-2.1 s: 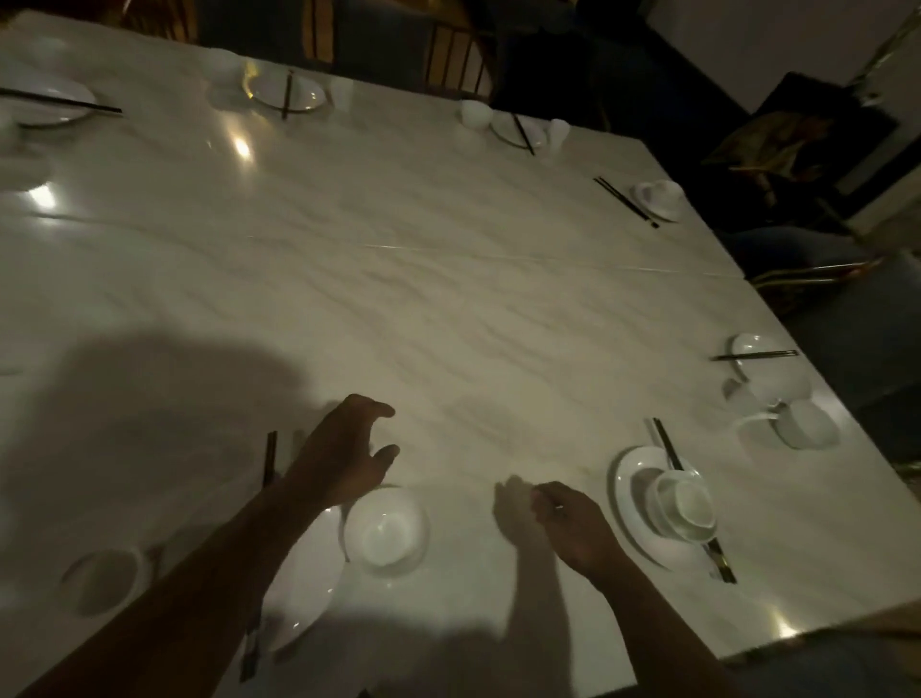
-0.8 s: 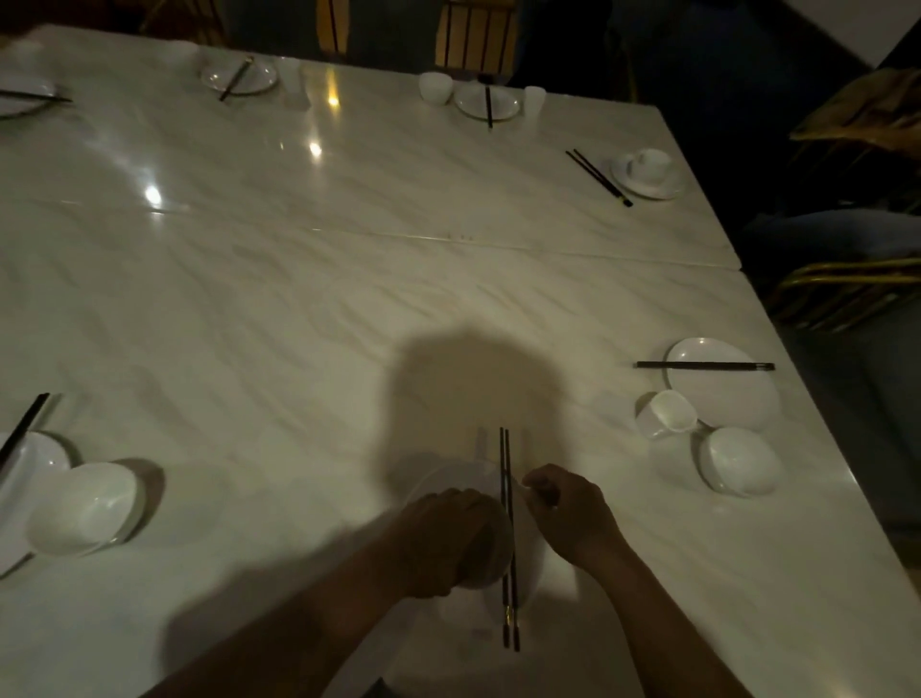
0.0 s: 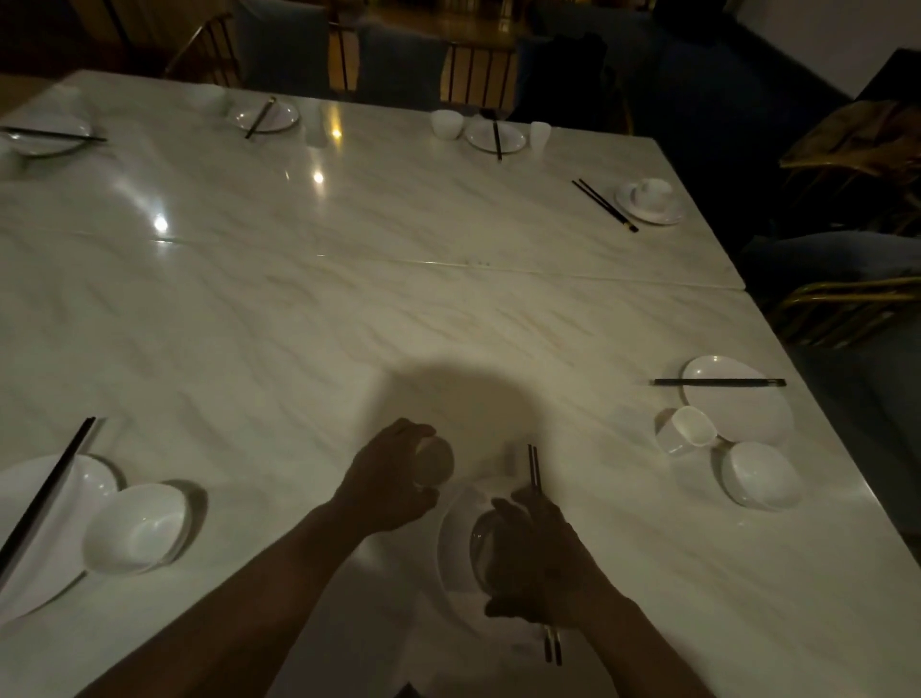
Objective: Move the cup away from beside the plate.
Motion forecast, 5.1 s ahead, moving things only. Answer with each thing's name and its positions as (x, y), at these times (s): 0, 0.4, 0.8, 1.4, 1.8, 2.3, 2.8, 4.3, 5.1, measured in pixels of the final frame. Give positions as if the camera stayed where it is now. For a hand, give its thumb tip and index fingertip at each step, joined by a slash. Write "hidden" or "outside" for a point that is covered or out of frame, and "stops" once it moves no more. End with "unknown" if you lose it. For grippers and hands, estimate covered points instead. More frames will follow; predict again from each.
small white cup: (429, 462) (412, 486) (416, 487) (414, 487) (413, 488) (413, 488) (413, 488) (430, 485) (420, 487)
white bowl: (501, 553) (500, 553) (523, 516) (612, 509) (615, 515) stops
black chopstick: (538, 554) (538, 554) (538, 554) (538, 554) (538, 554) (541, 552) (504, 551) stops
black chopstick: (548, 554) (548, 554) (548, 554) (548, 554) (548, 554) (548, 554) (547, 553) (516, 547) (511, 546)
left hand: (438, 493)/(431, 431) (417, 516)/(417, 458) (419, 520)/(418, 457) (478, 495)/(481, 459) (512, 514)/(516, 504) (544, 543)/(545, 542) (513, 541)/(511, 547) (462, 504)/(440, 465) (437, 522)/(424, 459)
right hand: (479, 613)/(495, 495) (496, 607)/(490, 497) (510, 571)/(526, 466) (605, 557)/(620, 465) (609, 561)/(610, 470) (609, 541)/(606, 546) (549, 567)/(551, 542) (516, 554)/(526, 550) (503, 574)/(519, 559)

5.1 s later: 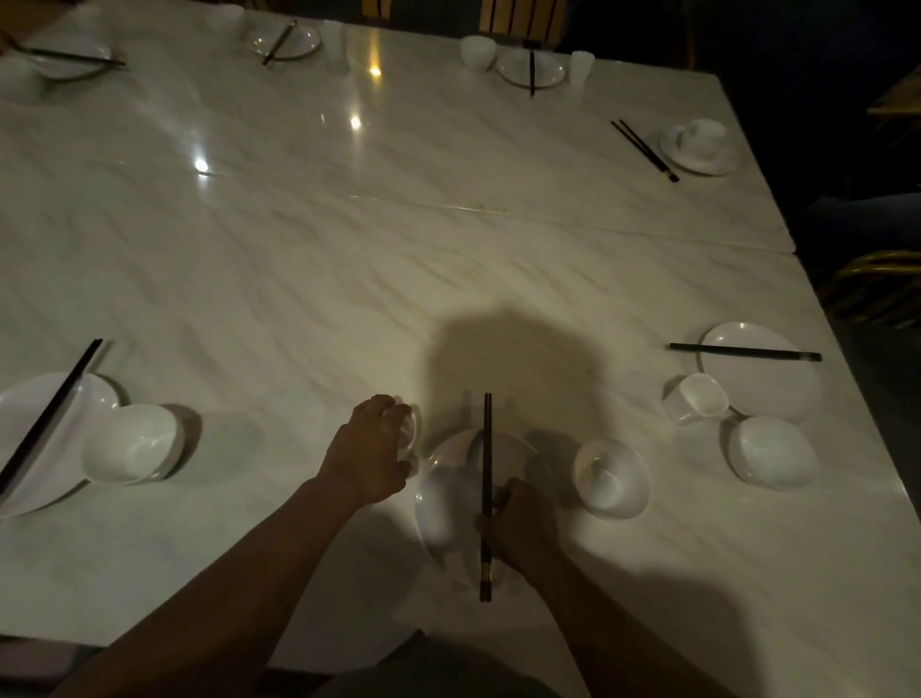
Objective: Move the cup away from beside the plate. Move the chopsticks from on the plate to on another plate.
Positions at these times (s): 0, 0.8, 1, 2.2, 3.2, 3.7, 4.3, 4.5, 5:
small white cup: (403, 430) (397, 434) (395, 456) (392, 493) stops
white bowl: (612, 478) (612, 478) (612, 478) (604, 504) (604, 513) (608, 521) stops
left hand: (413, 465)/(407, 403) (403, 461)/(406, 403) (400, 483)/(405, 425) (394, 520)/(403, 459) (391, 524)/(404, 470) (477, 454)/(460, 402) (649, 434)/(639, 399) (675, 430)/(658, 396) (737, 478)/(706, 447)
right hand: (477, 521)/(496, 510) (502, 477)/(516, 486) (569, 459)/(575, 449) (594, 562)/(603, 467) (596, 573)/(594, 477) (654, 502)/(663, 482) (815, 531)/(817, 537) (854, 509)/(842, 504) (875, 495)/(866, 490)

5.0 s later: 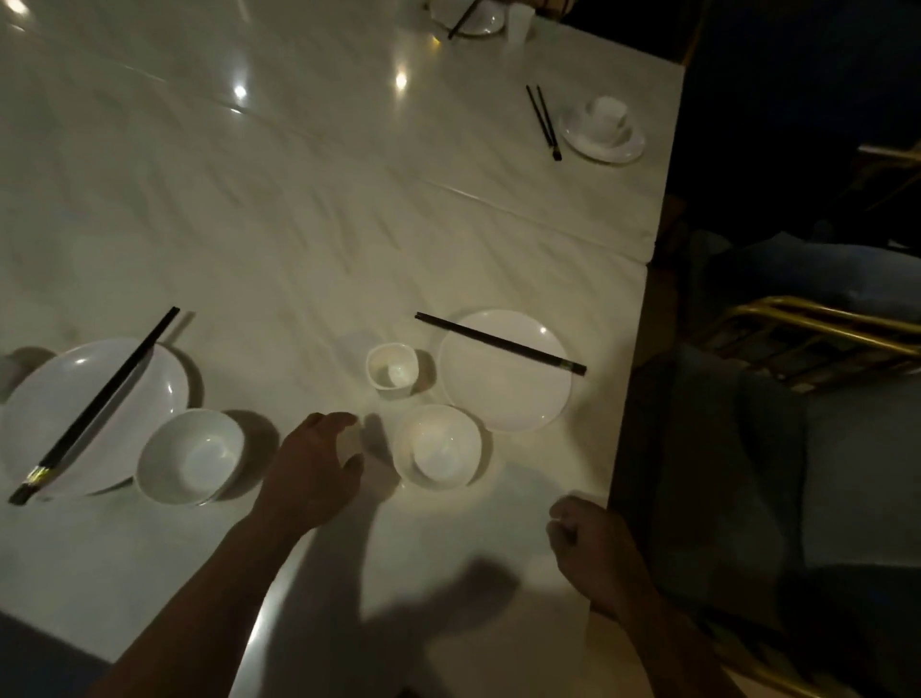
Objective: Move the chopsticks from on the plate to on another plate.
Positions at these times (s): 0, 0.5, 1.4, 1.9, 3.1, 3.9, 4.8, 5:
small white cup: (393, 368) (393, 368) (393, 368) (393, 368) (392, 370) (394, 392) (485, 449) (487, 449)
white bowl: (437, 446) (437, 446) (437, 446) (427, 454) (531, 270) (530, 275) (540, 275) (540, 275)
left hand: (361, 456)/(353, 416) (379, 475)/(364, 434) (428, 524)/(385, 485) (379, 488)/(331, 467) (451, 346)/(379, 338) (436, 397)/(396, 356) (539, 433)/(481, 417) (540, 430)/(482, 416)
right hand: (550, 527)/(549, 520) (572, 495)/(565, 488) (521, 426)/(518, 416) (427, 510)/(405, 397) (538, 301)/(513, 236) (535, 308)/(513, 242) (536, 328)/(531, 334) (526, 335)/(525, 337)

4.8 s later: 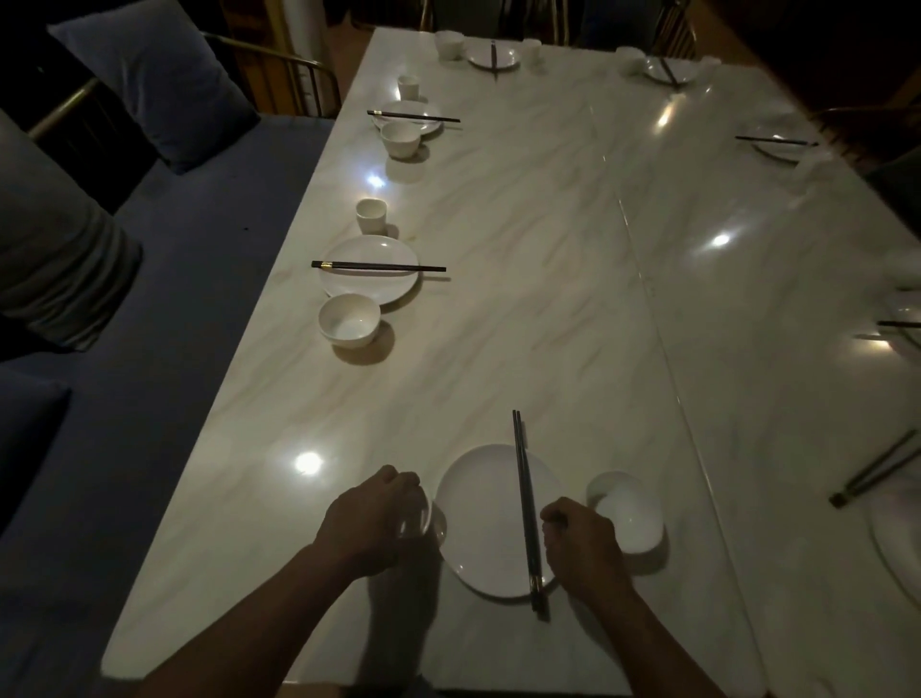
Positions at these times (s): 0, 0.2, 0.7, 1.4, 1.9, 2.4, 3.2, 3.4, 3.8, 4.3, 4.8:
black chopstick: (525, 511) (525, 511) (525, 511) (501, 504) (498, 505) (498, 506) (499, 508) (500, 509) (500, 510) (502, 510) (503, 499)
black chopstick: (531, 511) (530, 511) (526, 509) (530, 515) (508, 513) (510, 512) (504, 508) (504, 509) (504, 510) (506, 510) (508, 500)
left hand: (425, 545)/(423, 483) (427, 543)/(424, 483) (484, 485)/(480, 454) (510, 496)/(504, 494) (501, 498)/(499, 493) (491, 490)/(487, 486) (440, 551)/(436, 478) (432, 537)/(436, 476) (433, 533)/(437, 478) (434, 523)/(434, 479) (436, 521)/(431, 472)
right hand: (551, 523)/(543, 521) (538, 513)/(537, 514) (529, 511)/(530, 501) (541, 519)/(538, 510) (512, 517)/(508, 508) (517, 515)/(513, 505) (489, 513)/(509, 500) (492, 514)/(508, 502) (493, 516)/(508, 503) (494, 517)/(510, 506) (556, 482)/(571, 463)

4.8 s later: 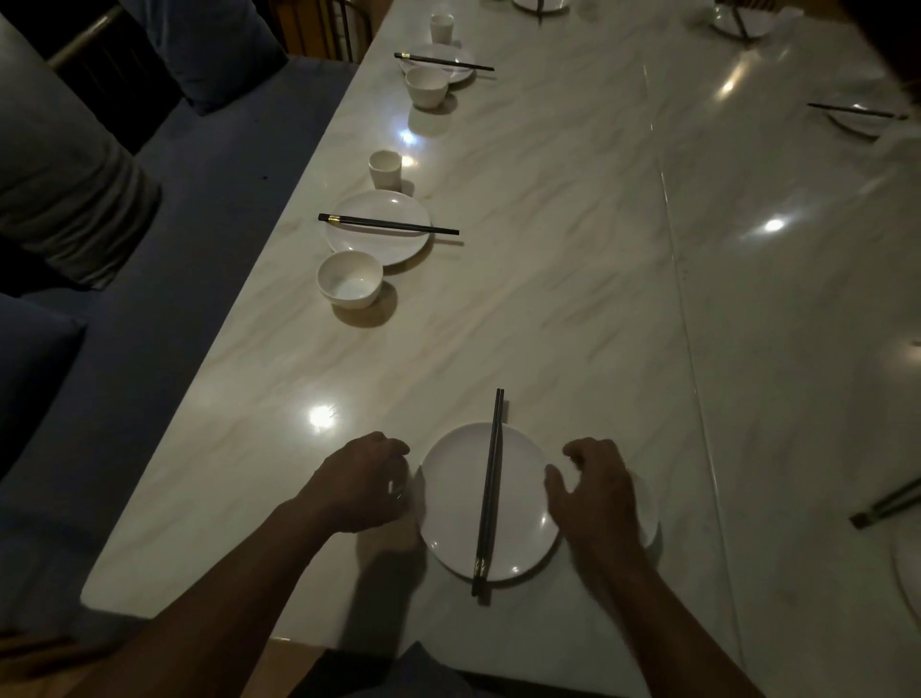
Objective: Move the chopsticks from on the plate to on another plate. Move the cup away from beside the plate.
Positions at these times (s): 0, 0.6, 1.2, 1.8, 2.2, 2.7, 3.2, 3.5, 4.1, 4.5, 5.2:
small white cup: (393, 488) (394, 477) (395, 476) (375, 477) stops
white bowl: (626, 509) (607, 510) stops
left hand: (412, 497)/(414, 446) (398, 495)/(397, 467) (403, 498)/(399, 466) (539, 468)/(527, 385) (732, 488)/(716, 439) (874, 544)/(846, 494) outside outside outside outside outside
right hand: (546, 470)/(565, 452) (577, 554)/(624, 475) (572, 558)/(620, 477) (621, 530)/(669, 467) (823, 520)/(816, 493) outside outside outside outside outside outside

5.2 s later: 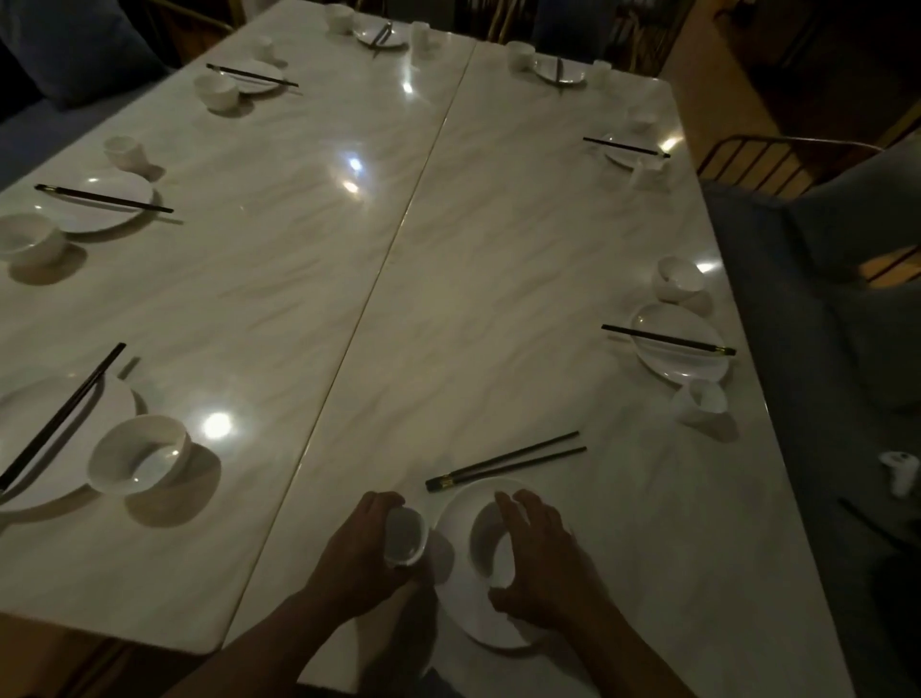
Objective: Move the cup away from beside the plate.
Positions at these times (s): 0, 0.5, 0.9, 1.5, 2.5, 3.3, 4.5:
white bowl: (502, 547) (595, 531) (623, 571) (618, 579) stops
black chopstick: (505, 456) (505, 456) (505, 456) (505, 456) (524, 447) (463, 398) (502, 541)
black chopstick: (509, 468) (509, 468) (509, 468) (509, 468) (509, 468) (504, 468) (576, 511)
left hand: (433, 569)/(413, 506) (430, 587)/(408, 496) (477, 549)/(450, 458) (482, 511)/(465, 457) (521, 445)/(523, 447) (472, 386)/(468, 376) (518, 515)/(506, 501)
right hand: (484, 593)/(502, 484) (575, 578)/(597, 469) (617, 627)/(618, 512) (612, 633)/(610, 519) (594, 482)/(597, 476) (519, 453)/(528, 465) (578, 498)/(585, 483)

